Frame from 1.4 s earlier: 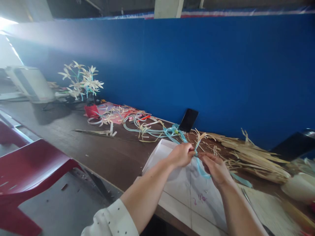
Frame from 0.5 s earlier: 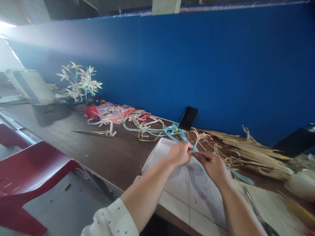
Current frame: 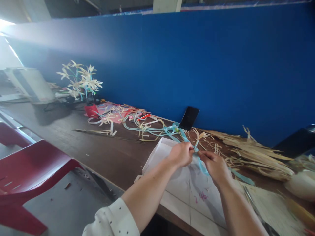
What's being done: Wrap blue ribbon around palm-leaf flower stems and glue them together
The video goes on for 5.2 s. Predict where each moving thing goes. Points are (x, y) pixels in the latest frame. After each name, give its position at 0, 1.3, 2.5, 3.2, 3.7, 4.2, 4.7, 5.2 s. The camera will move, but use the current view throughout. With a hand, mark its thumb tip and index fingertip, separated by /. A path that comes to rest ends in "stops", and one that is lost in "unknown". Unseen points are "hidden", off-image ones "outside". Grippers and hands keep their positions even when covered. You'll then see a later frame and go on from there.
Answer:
palm-leaf flower on a wire stem: (197, 143) (194, 141) (193, 142) (192, 142) (191, 141) (189, 141) stops
long light-blue ribbon: (202, 167) (199, 167) (199, 167) (199, 166) (199, 166) (199, 165) (194, 150) (193, 150)
right hand: (198, 152)/(197, 153) (198, 151)/(196, 151) (196, 151)/(195, 154) (196, 152)/(196, 155) (196, 152)/(196, 155) (195, 151)/(196, 155) (194, 153)/(194, 154) (192, 156)/(190, 155)

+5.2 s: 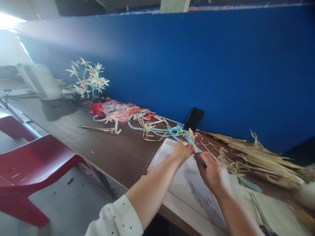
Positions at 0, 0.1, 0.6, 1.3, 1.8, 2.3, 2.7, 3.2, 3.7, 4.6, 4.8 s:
palm-leaf flower on a wire stem: (194, 142) (194, 142) (194, 141) (193, 141) (193, 141) (191, 141) (202, 139) (200, 139) stops
long light-blue ribbon: (199, 152) (199, 152) (199, 152) (200, 164) (201, 156) (198, 159) (201, 165) (202, 164) (202, 164) (199, 153) (199, 153)
left hand: (196, 150)/(194, 149) (197, 149)/(195, 150) (197, 148)/(194, 150) (198, 149)/(193, 151) (199, 148)/(193, 151) (198, 147)/(192, 150) (205, 147)/(204, 149) (203, 149)/(202, 150) (201, 149)/(199, 152) (197, 150)/(197, 151) (198, 149)/(197, 151)
right hand: (198, 159)/(196, 157) (198, 158)/(196, 157) (199, 156)/(198, 155) (200, 154)/(200, 155) (198, 155)/(198, 155) (197, 159)/(196, 155) (205, 152)/(207, 153) (206, 151)/(206, 152) (205, 152)/(205, 152) (198, 159)/(196, 156) (198, 159)/(195, 156)

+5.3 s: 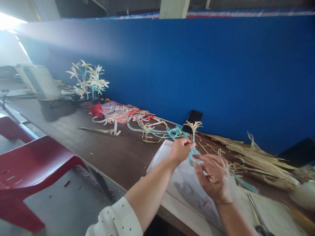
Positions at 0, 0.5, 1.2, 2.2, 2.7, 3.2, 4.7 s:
palm-leaf flower on a wire stem: (194, 136) (202, 139) (211, 142) (241, 133) (246, 120) (241, 125) (218, 134)
long light-blue ribbon: (192, 158) (199, 166) (206, 164) (221, 165) (223, 168) (207, 167) (155, 143)
left hand: (196, 144)/(194, 146) (206, 147)/(203, 149) (212, 150)/(212, 149) (226, 162)/(223, 160) (248, 171)/(228, 155) (208, 149)/(208, 149) (147, 114)/(144, 109)
right hand: (196, 165)/(199, 172) (204, 153)/(202, 150) (210, 153)/(208, 151) (238, 148)/(234, 147) (241, 136)/(238, 135) (234, 139)/(231, 139) (212, 142)/(212, 144)

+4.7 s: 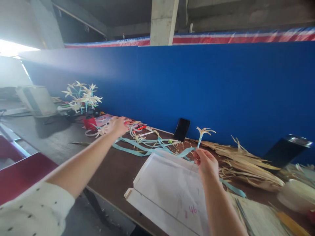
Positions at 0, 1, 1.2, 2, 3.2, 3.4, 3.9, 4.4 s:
palm-leaf flower on a wire stem: (200, 140) (193, 145) (192, 144) (201, 144) (214, 156) (214, 156) (209, 156) (203, 155)
long light-blue ribbon: (143, 152) (141, 150) (142, 150) (145, 149) (141, 157) stops
left hand: (135, 125)/(133, 121) (190, 154)/(190, 152) (190, 153)/(192, 152) (199, 153)/(195, 155) (214, 175)/(203, 176) (216, 177)/(205, 178) (211, 176)/(203, 178) (204, 169)/(198, 172)
right hand: (195, 148)/(197, 149) (192, 154)/(191, 155) (192, 154)/(191, 155) (205, 150)/(199, 149) (212, 163)/(207, 166) (211, 164)/(205, 166) (209, 163)/(201, 164) (199, 165)/(202, 168)

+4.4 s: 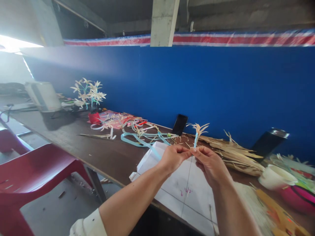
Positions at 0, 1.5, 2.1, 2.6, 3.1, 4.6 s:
left hand: (196, 151)/(191, 155) (196, 154)/(191, 158) (198, 157)/(192, 162) (196, 157)/(190, 161) (195, 157)/(189, 161) (191, 158)/(189, 162)
right hand: (192, 149)/(195, 152) (197, 150)/(201, 159) (198, 153)/(201, 160) (197, 152)/(197, 157) (195, 152)/(194, 156) (191, 155)/(198, 162)

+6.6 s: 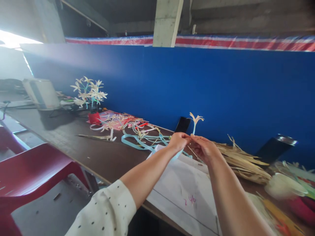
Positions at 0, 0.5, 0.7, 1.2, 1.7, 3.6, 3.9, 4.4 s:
palm-leaf flower on a wire stem: (194, 130) (190, 130) (187, 133) (188, 132) (186, 131) (189, 134) stops
left hand: (194, 139)/(192, 141) (189, 137)/(187, 139) (187, 139)/(184, 142) (186, 138)/(183, 142) (184, 138)/(183, 140) (187, 139)/(185, 143) (185, 139)/(184, 144) (185, 137)/(183, 143)
right hand: (191, 136)/(194, 139) (187, 134)/(190, 138) (185, 137)/(188, 140) (186, 137)/(187, 139) (189, 137)/(188, 137) (186, 138)/(188, 140) stops

